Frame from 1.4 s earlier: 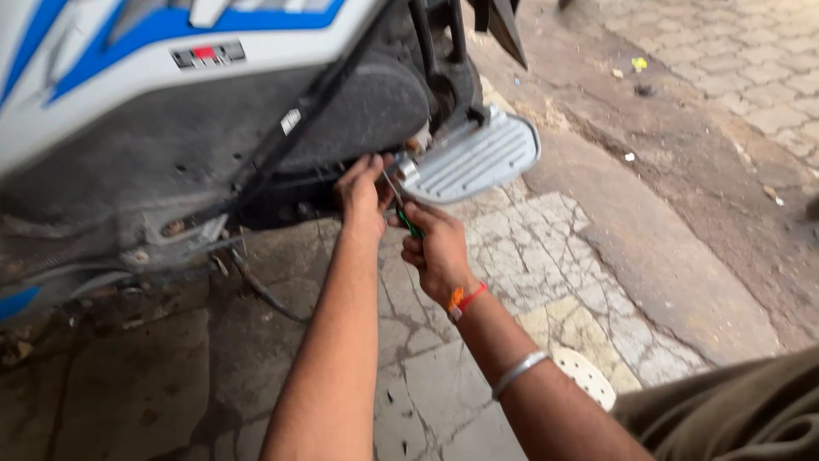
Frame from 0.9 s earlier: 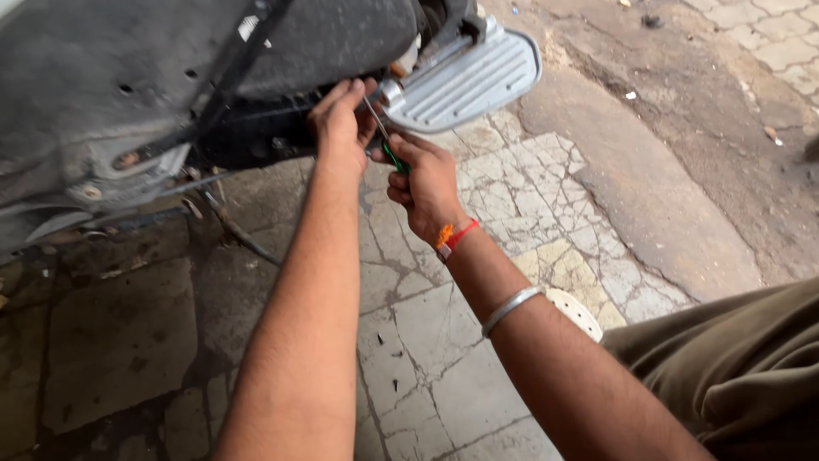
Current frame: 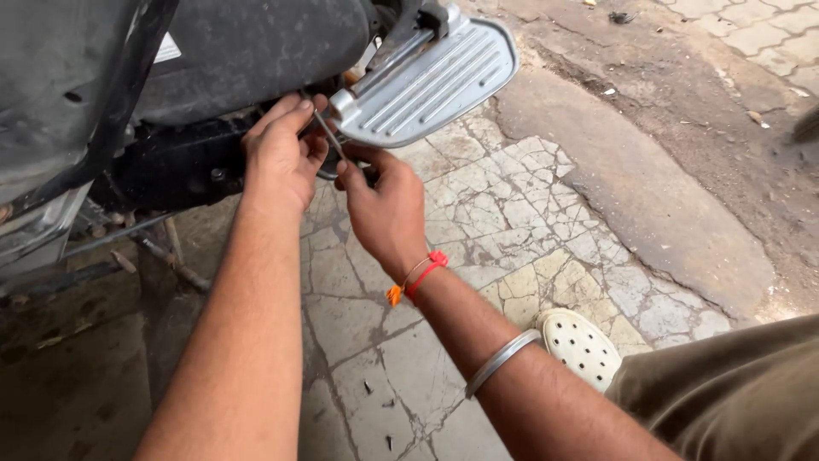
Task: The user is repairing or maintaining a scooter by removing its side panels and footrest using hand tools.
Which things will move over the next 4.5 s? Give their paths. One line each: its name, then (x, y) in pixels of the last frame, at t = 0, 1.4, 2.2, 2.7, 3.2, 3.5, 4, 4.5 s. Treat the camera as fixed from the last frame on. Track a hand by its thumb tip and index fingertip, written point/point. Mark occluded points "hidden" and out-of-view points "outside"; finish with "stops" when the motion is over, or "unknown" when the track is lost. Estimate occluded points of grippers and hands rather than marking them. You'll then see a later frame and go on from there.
green-handled screwdriver: (338, 149) (340, 132) (339, 157) (346, 154) (345, 150) (346, 148) (343, 146) (345, 140)
left hand: (305, 106)/(303, 91) (322, 130)/(337, 130) (321, 119)/(327, 121) (330, 120)/(334, 123) (329, 129)/(337, 123) (323, 129)/(330, 114) (320, 112)/(329, 114) (327, 110)/(333, 110)
right hand: (346, 163)/(345, 149) (340, 150)/(338, 153) (349, 162)/(353, 151) (358, 161)/(363, 172) (363, 159)/(344, 176) (337, 159)/(330, 170) (347, 167)/(363, 174) (351, 177)/(366, 156)

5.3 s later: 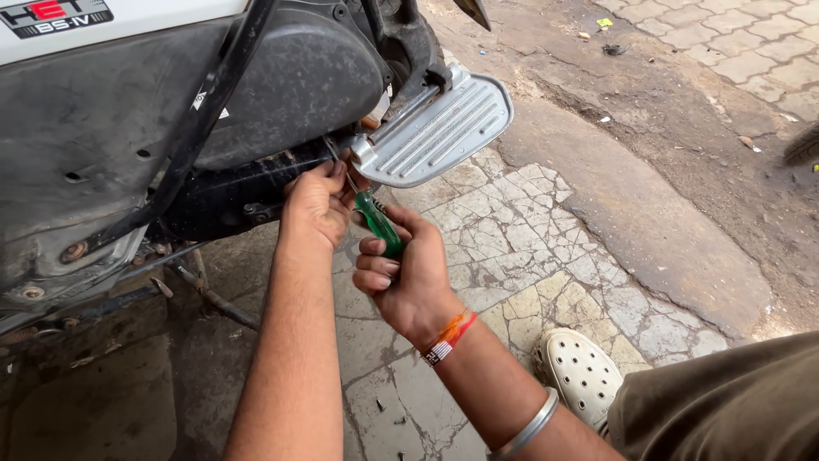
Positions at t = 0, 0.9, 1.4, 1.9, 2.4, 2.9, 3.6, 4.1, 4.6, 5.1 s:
green-handled screwdriver: (362, 201) (368, 202) (360, 208) (360, 209) (365, 205) (367, 226) (375, 326) (327, 278) (308, 218) (297, 210)
small dark screw: hidden hidden hidden hidden hidden (330, 156) (352, 347) outside stops
left hand: (340, 166)/(348, 155) (339, 163)/(347, 156) (336, 156)/(343, 161) (322, 140)/(329, 142) (324, 132)/(338, 133) (322, 154)/(336, 154) (350, 445)/(338, 454) (257, 240)/(268, 243) (266, 164)/(257, 158) (267, 162)/(276, 157)
right hand: (389, 212)/(372, 216) (370, 202)/(369, 207) (373, 195)/(357, 208) (369, 204)/(361, 218) (358, 216)/(368, 219) (367, 251)/(377, 243) (393, 331)/(395, 328) (332, 298)/(342, 287) (304, 231)/(317, 224) (300, 224)/(312, 223)

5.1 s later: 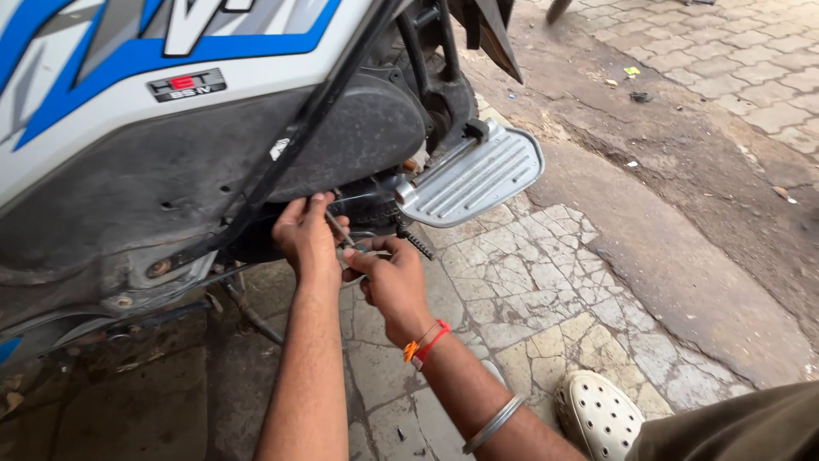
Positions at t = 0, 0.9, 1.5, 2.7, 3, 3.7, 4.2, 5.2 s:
green-handled screwdriver: (346, 238) (336, 248) (337, 239) (333, 254) (333, 250) (329, 249) (336, 247) (326, 253)
left hand: (319, 194)/(326, 189) (314, 199)/(322, 196) (325, 198)/(320, 193) (316, 198)/(306, 196) (313, 198)/(301, 192) (304, 179)/(302, 192) (302, 177)/(302, 192) (301, 180)/(297, 198)
right hand: (348, 251)/(357, 250) (333, 255)/(339, 257) (348, 245)/(331, 240) (337, 262)/(335, 247) (337, 262)/(340, 245) (334, 244)/(337, 256) (327, 265)/(336, 240) (331, 249)/(320, 247)

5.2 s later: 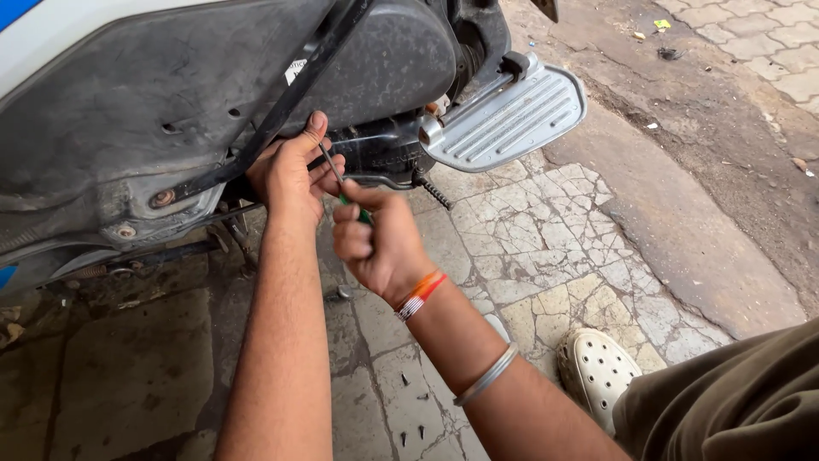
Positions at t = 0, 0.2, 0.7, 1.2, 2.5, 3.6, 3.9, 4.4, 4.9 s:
green-handled screwdriver: (343, 192) (339, 188) (354, 197) (347, 204) stops
right hand: (349, 188)/(336, 186) (337, 198)/(344, 187) (348, 197)/(357, 209) (345, 198)/(348, 215) (346, 203)/(354, 216) (345, 207)/(350, 221) (350, 203)/(360, 209) (353, 208)/(348, 222) (348, 206)/(351, 221)

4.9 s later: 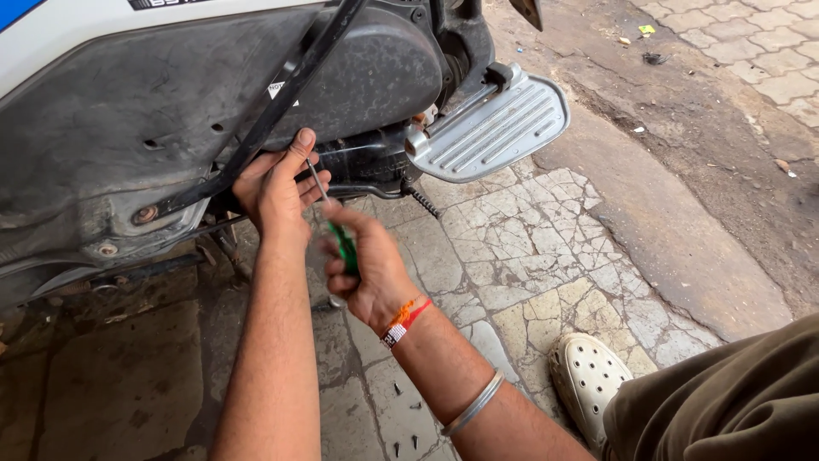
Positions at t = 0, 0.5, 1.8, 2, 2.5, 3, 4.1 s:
green-handled screwdriver: (331, 215) (342, 216) (372, 247) (375, 242) (411, 327) hidden (451, 371)
small dark screw: hidden hidden hidden (281, 179) (332, 317) (371, 424) hidden
right hand: (332, 216)/(336, 231) (344, 213)/(344, 220) (368, 244)/(391, 235) (374, 242)/(393, 234) (415, 328)/(412, 321) (455, 355)/(455, 346) (405, 82)/(439, 9)

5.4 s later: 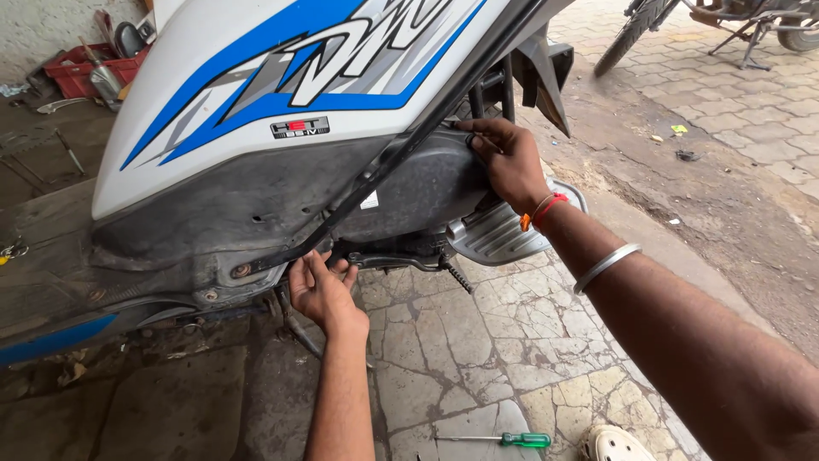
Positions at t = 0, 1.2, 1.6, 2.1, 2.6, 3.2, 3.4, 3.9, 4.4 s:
black plastic air filter cover: (415, 187) (418, 180) (425, 180) (431, 183) (428, 183) (427, 187) (434, 187) (441, 202) (431, 200)
left hand: (309, 250)/(315, 249) (332, 246)/(326, 247) (335, 246)/(324, 245) (338, 245)/(324, 253) (335, 244)/(312, 241) (352, 238)/(345, 237) (363, 219)/(358, 209) (369, 232)/(365, 219) (364, 235)/(361, 227)
right hand: (472, 138)/(459, 125) (483, 115)/(479, 127) (496, 119)/(493, 128) (502, 126)/(498, 138) (501, 137)/(497, 146) (510, 143)/(506, 147) (512, 150)/(507, 157) (531, 183)/(528, 188) (516, 172)/(515, 183)

